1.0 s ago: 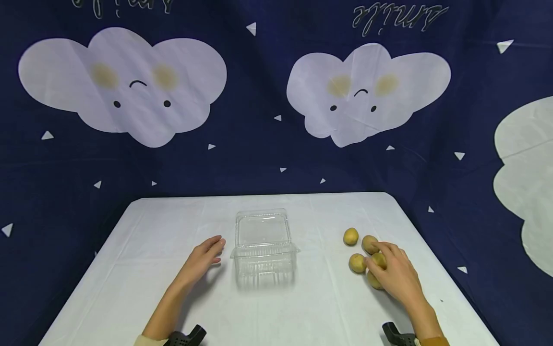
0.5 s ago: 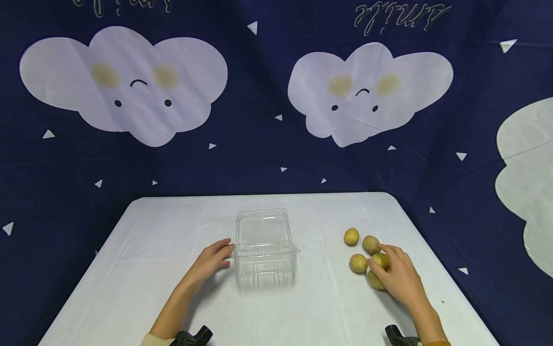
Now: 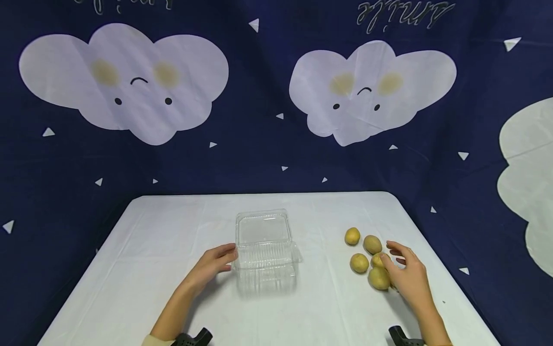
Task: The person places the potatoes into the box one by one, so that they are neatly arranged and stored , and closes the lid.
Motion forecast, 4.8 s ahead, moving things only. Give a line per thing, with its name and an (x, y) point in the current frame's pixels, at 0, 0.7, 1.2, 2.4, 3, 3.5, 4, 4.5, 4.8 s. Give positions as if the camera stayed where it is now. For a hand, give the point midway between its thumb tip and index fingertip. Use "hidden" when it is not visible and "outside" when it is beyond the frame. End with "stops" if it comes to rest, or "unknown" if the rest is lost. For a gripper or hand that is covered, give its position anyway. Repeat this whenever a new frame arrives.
small yellow potato: hidden (395, 278) (395, 278) (397, 279) (397, 275) (396, 272) (394, 270) (391, 267) (389, 264)
left hand: (237, 249) (239, 257) (242, 260) stops
right hand: (386, 249) (395, 253) (395, 259) (396, 277) (399, 274) (399, 271) (397, 269) (393, 266) (391, 262)

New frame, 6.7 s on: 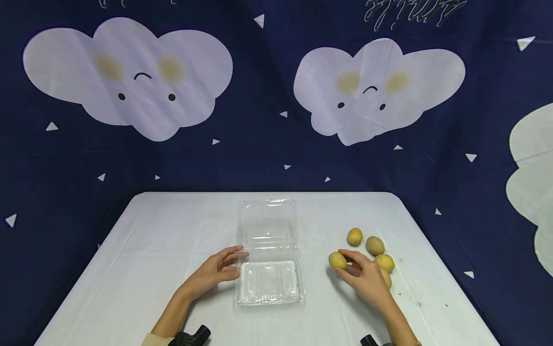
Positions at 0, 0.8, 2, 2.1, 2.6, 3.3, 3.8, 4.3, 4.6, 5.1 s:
small yellow potato: (337, 260) (322, 259) (292, 258) (290, 259) (283, 261) (272, 262) (263, 266) (257, 263) (253, 266) (251, 268)
right hand: (339, 261) (323, 259) (291, 259) (290, 259) (282, 262) (270, 264) (261, 268) (254, 265) (252, 267) (252, 269)

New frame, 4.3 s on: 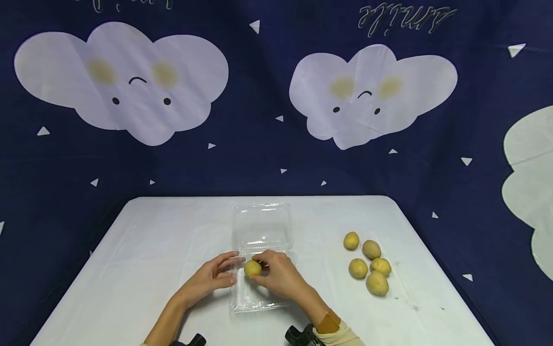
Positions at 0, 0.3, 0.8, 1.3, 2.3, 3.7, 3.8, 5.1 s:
right hand: (251, 271) (248, 273) (248, 275) (246, 274) (252, 264) (365, 253) (372, 255) (386, 275)

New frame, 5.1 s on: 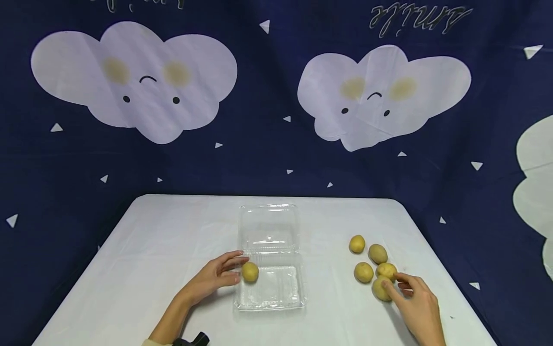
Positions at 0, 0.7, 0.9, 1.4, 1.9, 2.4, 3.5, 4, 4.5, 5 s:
large yellow potato: (382, 288) (382, 287) (382, 287) (382, 287) (380, 287) (380, 287) (356, 276) (342, 273) (328, 273) (313, 273)
right hand: (392, 279) (382, 284) (381, 285) (381, 284) (378, 284) (380, 285) (355, 275) (340, 272) (327, 273) (312, 274)

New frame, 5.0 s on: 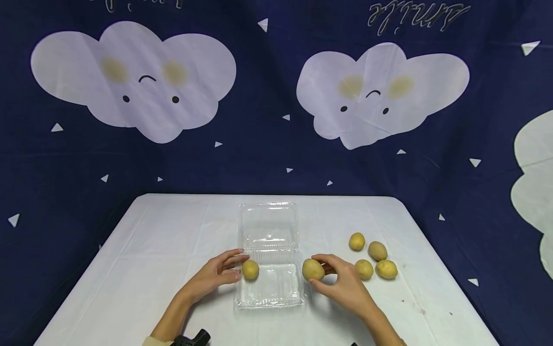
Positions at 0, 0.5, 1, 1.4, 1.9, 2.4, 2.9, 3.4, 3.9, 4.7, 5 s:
large yellow potato: (313, 270) (299, 266) (285, 267) (274, 267) (263, 273) (255, 283) (250, 289) stops
right hand: (312, 271) (297, 267) (283, 267) (271, 268) (260, 275) (252, 285) (248, 288) (249, 286) (255, 281) (296, 261) (309, 261)

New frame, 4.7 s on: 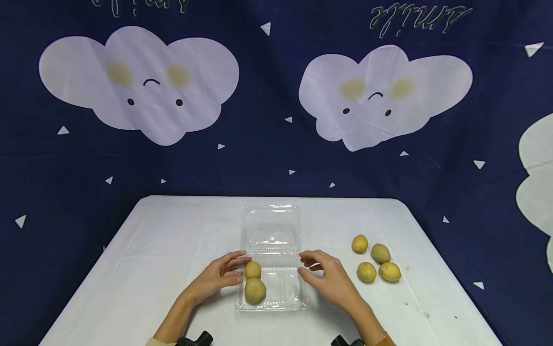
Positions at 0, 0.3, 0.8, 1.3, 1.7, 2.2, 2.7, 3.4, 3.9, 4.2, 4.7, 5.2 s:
oval yellow potato: (390, 272) (390, 272) (390, 272) (390, 272) (390, 272) (390, 272) (390, 272) (390, 271) (390, 272) (391, 270) (388, 266) (378, 261)
right hand: (299, 263) (311, 263) (327, 264) (343, 264) (359, 261) (383, 257) (390, 263) (389, 269) (391, 269) (391, 267) (388, 264) (379, 259)

